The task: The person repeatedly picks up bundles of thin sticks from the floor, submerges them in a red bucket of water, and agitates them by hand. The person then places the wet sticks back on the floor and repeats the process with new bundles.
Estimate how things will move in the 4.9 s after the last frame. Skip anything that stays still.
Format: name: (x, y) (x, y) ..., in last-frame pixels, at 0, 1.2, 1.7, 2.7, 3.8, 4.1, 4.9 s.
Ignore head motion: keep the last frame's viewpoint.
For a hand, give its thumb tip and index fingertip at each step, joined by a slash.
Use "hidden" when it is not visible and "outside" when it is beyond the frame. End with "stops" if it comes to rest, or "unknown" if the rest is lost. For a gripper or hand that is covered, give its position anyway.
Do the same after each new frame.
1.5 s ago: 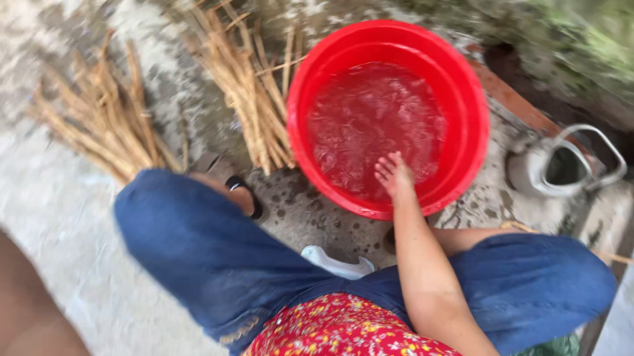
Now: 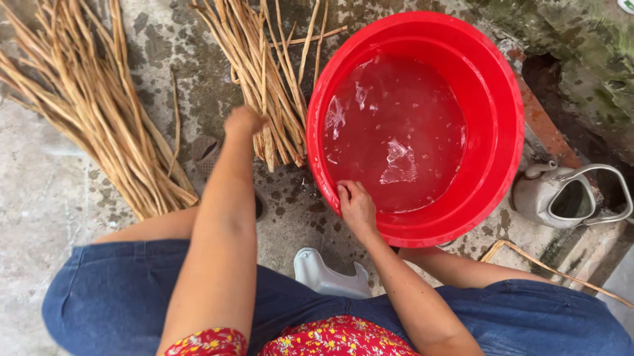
small bundle of thin tan sticks: hidden (225, 73) (238, 90) (217, 73) (385, 99) (397, 134) (408, 139)
red plastic basin: (415, 129) (412, 133) (410, 130) (417, 137) (429, 139) stops
left hand: (270, 119)/(241, 108) (239, 109)/(236, 114) (264, 139)/(248, 139) (236, 111)/(227, 106) (352, 178)/(344, 174) (381, 212)/(389, 199) (350, 151)/(332, 146)
right hand: (340, 186)/(340, 183) (334, 185)/(333, 181) (335, 192)/(333, 188) (335, 184)/(333, 180) (360, 165)/(368, 153) (379, 170)/(376, 170) (448, 149)/(430, 150)

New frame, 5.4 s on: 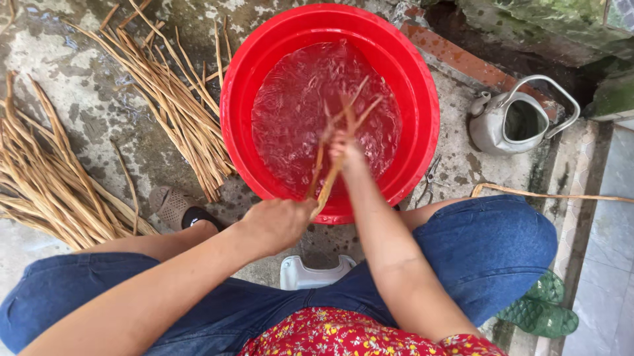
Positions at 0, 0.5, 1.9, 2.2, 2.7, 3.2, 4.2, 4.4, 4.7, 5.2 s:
small bundle of thin tan sticks: (335, 158) (243, 98) (266, 99) (292, 112) (328, 156) (329, 142) (321, 119) (314, 115) (335, 131) (337, 142)
left hand: (288, 212)/(300, 197) (196, 128)/(192, 132) (206, 136)/(210, 135) (273, 178)/(269, 167) (271, 173)/(280, 153) (304, 209)/(307, 193) (285, 159)/(296, 140) (287, 156)/(284, 151) (296, 171)/(294, 174) (298, 196)/(299, 192)
right hand: (335, 133)/(331, 129) (374, 133)/(372, 140) (360, 139)/(368, 143) (277, 144)/(285, 133) (364, 140)/(360, 143) (334, 140)/(328, 141) (330, 115)/(326, 114) (286, 134)/(300, 119) (331, 113)/(326, 113) (336, 127)/(331, 122)

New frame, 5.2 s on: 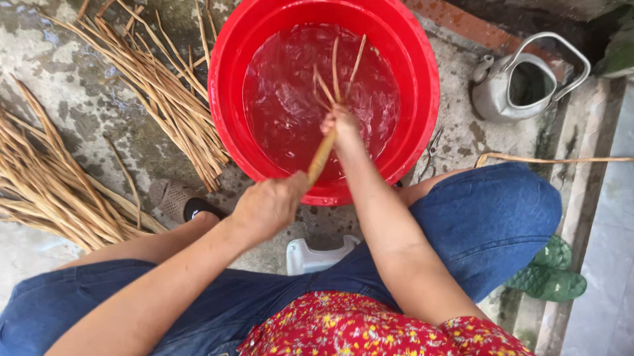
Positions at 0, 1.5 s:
small bundle of thin tan sticks: (332, 129) (311, 84)
left hand: (293, 188)/(294, 183) (297, 159)/(290, 151)
right hand: (332, 113)/(327, 108) (326, 152)/(345, 153)

